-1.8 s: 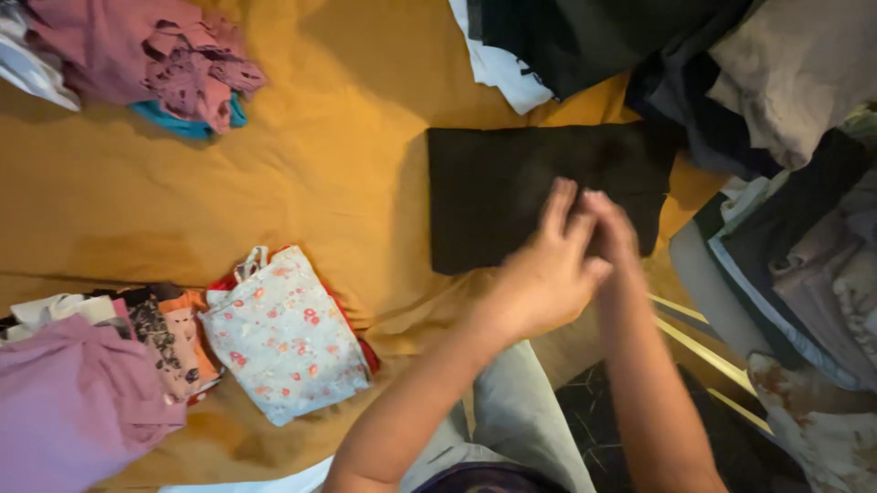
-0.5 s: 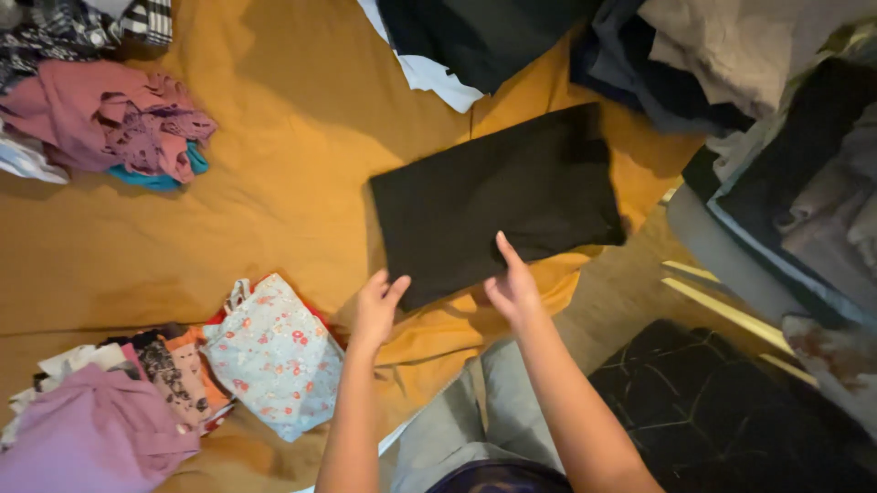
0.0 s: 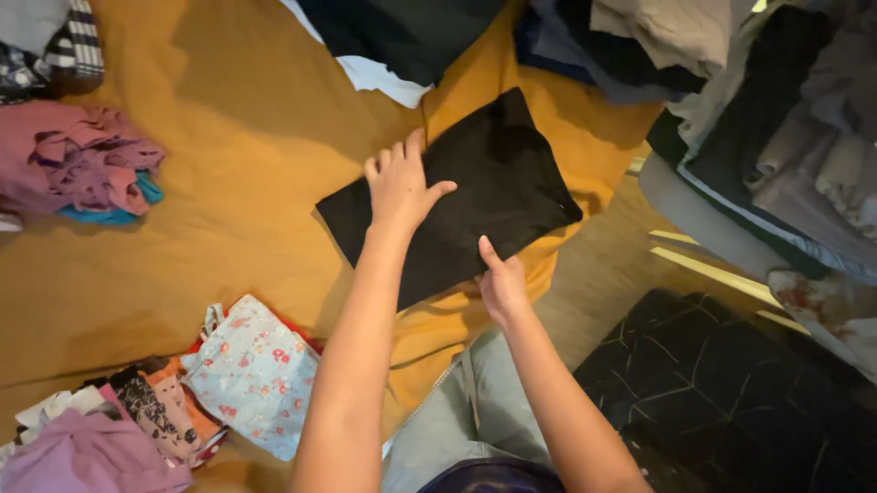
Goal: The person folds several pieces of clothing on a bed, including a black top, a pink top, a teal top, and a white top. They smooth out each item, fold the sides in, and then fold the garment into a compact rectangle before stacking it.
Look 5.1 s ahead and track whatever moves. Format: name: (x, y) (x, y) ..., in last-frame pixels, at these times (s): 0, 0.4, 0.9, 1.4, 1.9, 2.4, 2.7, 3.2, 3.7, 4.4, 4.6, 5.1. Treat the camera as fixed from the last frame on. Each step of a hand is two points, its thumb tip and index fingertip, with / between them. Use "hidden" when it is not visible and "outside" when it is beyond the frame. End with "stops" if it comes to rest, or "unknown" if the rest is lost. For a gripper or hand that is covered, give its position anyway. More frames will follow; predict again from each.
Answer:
black top: (455, 203) (399, 177) (383, 248) (396, 249) (337, 310) outside outside stops
pink top with lace sleeves: (75, 160) (75, 160) (75, 160) (75, 160) (75, 160) (75, 160) (75, 160) (75, 160) (78, 170) (219, 266) (155, 420) outside
left hand: (451, 185)/(415, 132) (337, 188)/(335, 164) (352, 270)/(351, 263) (361, 261)/(318, 263) (285, 328)/(279, 326) outside (105, 458)/outside (161, 257)/(78, 257) (78, 168)/(71, 166) (64, 372)/(106, 374) outside outside
right hand: (487, 243)/(483, 230) (471, 196)/(463, 183) (435, 253)/(435, 247) (448, 246)/(461, 230) (374, 297)/(383, 279) (175, 484)/(153, 442) (238, 425)/(224, 384) (202, 219)/(198, 174) (153, 174)/(104, 123) (281, 169)/(255, 130) (233, 249)/(228, 230) outside/(189, 487)

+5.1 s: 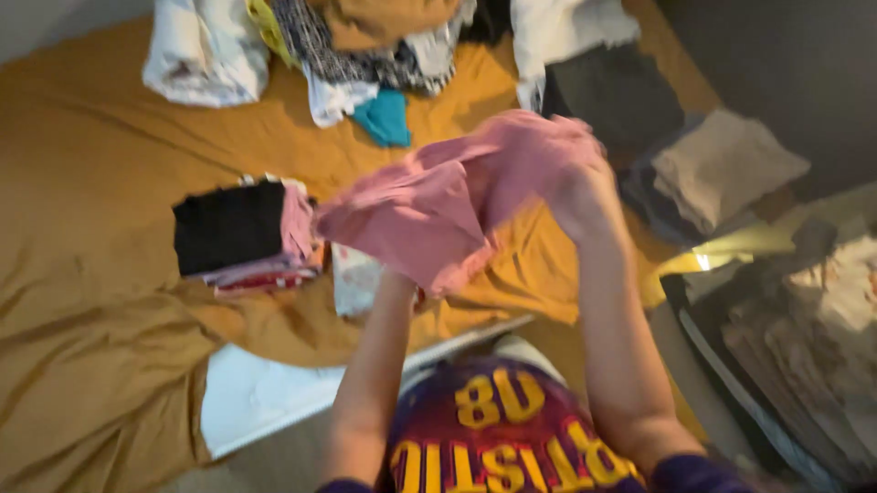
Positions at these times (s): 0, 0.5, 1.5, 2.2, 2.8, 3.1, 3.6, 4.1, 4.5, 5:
pink top with lace sleeves: (449, 203) (458, 201) (447, 232) (479, 239) (473, 177) (471, 187) (509, 188) (501, 210) (507, 223) (481, 245)
left hand: (406, 217)/(419, 220) (457, 182)/(460, 180) (387, 202)/(378, 186) (385, 198)/(371, 176) (376, 212)/(368, 191) (385, 209)/(380, 186) (459, 187)/(457, 163) (467, 181)/(485, 177) (493, 222)/(497, 214) (384, 245)/(382, 243)
right hand: (558, 147)/(544, 134) (492, 203)/(501, 186) (499, 206)/(511, 195) (518, 187)/(507, 196) (568, 119)/(556, 115) (597, 126)/(615, 94) (661, 143)/(662, 114) (493, 247)/(497, 209) (489, 229)/(485, 201) (504, 240)/(496, 226)

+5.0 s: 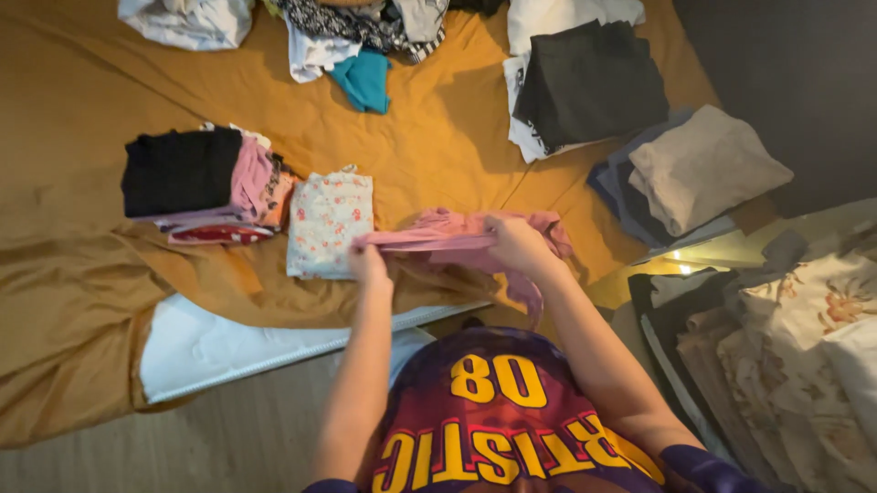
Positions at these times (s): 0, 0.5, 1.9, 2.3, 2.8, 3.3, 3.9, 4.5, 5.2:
pink top with lace sleeves: (469, 246) (464, 233) (472, 117) (432, 240) (446, 227) (452, 249) (449, 261) (455, 238) (514, 144)
left hand: (369, 234)/(368, 233) (363, 221)/(370, 214) (355, 195)/(373, 177) (331, 321)/(348, 312) (371, 303)/(368, 306) (297, 245)/(299, 234) (325, 271)/(316, 249) (348, 270)/(335, 255) (332, 121)/(335, 99)
right hand: (492, 245)/(485, 229) (533, 211)/(539, 195) unknown

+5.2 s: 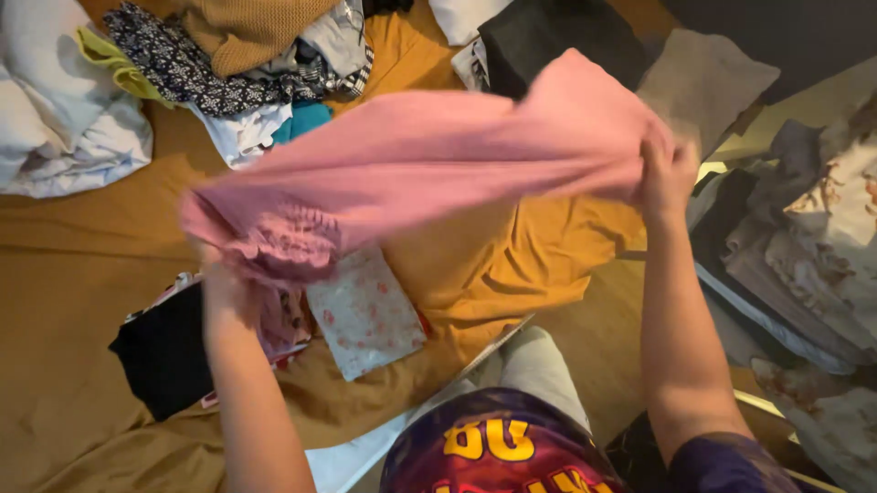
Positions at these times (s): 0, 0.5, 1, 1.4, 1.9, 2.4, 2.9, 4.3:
pink top with lace sleeves: (432, 162) (454, 269) (469, 211) (451, 275) (442, 264) (436, 248) (439, 250) (445, 170)
left hand: (236, 235)/(228, 202) (336, 320)/(338, 314) (245, 290)/(240, 267) (318, 394)/(305, 385) (293, 317)/(283, 311) (287, 300)/(298, 300) (287, 324)/(275, 309) (237, 228)/(237, 215)
right hand: (648, 141)/(656, 157) (567, 292)/(569, 301) (722, 167)/(707, 192) (598, 330)/(611, 333) (581, 270)/(571, 263) (579, 247)/(577, 241) (593, 259)/(591, 263) (666, 157)/(653, 155)

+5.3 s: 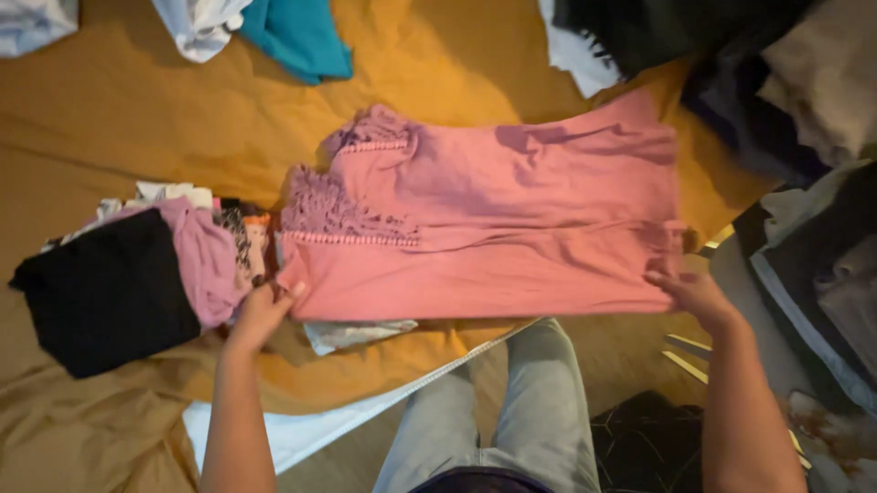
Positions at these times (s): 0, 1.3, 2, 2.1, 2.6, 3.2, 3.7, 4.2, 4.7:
pink top with lace sleeves: (486, 222) (499, 230) (483, 229) (480, 228) (476, 208) (473, 255) (473, 262) (470, 227) (480, 231)
left hand: (298, 288)/(290, 288) (285, 337)/(287, 326) (324, 175)/(307, 143) (347, 170)/(316, 137) (290, 114)/(274, 107) (285, 319)/(284, 305) (309, 254)/(286, 237) (350, 249)/(302, 223) (320, 277)/(284, 279)
right hand: (655, 273)/(656, 278) (693, 308)/(684, 308) (614, 145)/(614, 104) (599, 137)/(590, 95) (674, 127)/(681, 123) (661, 256)/(666, 243) (642, 245)/(655, 254) (649, 211)/(672, 213) (590, 224)/(614, 189)

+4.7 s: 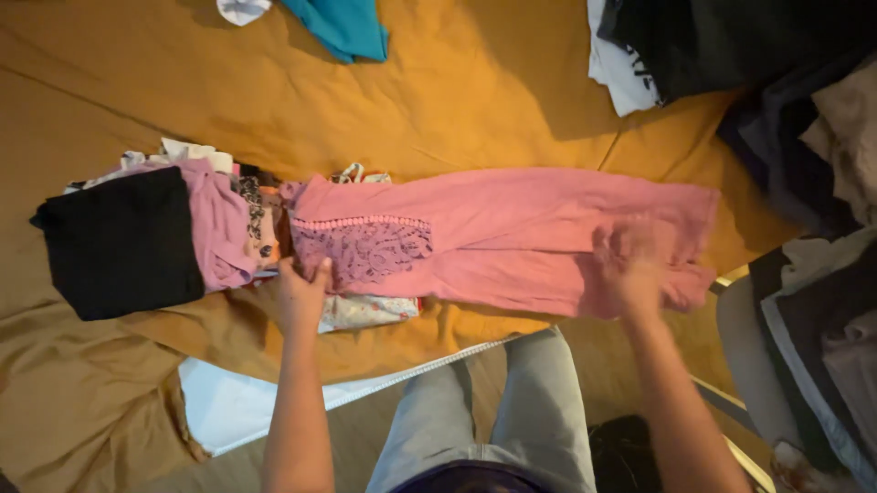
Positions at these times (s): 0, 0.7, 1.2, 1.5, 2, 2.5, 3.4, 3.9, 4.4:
pink top with lace sleeves: (496, 240) (496, 229) (492, 223) (496, 233) (521, 247) (588, 234) (584, 235) (609, 215) (584, 184)
left hand: (326, 260)/(290, 257) (321, 247)/(299, 250) (333, 246)/(301, 241) (380, 264)/(369, 244) (447, 296)/(441, 284) (560, 268)/(552, 244) (596, 224)/(601, 158) (623, 176)/(615, 169) (521, 139)/(541, 118)
right hand: (611, 253)/(643, 221) (504, 248)/(535, 204) (377, 242)/(398, 203) (399, 213)/(388, 210) (453, 234)/(419, 253) (697, 246)/(654, 243) (621, 297)/(614, 305) (682, 280)/(667, 276) (698, 168)/(667, 149)

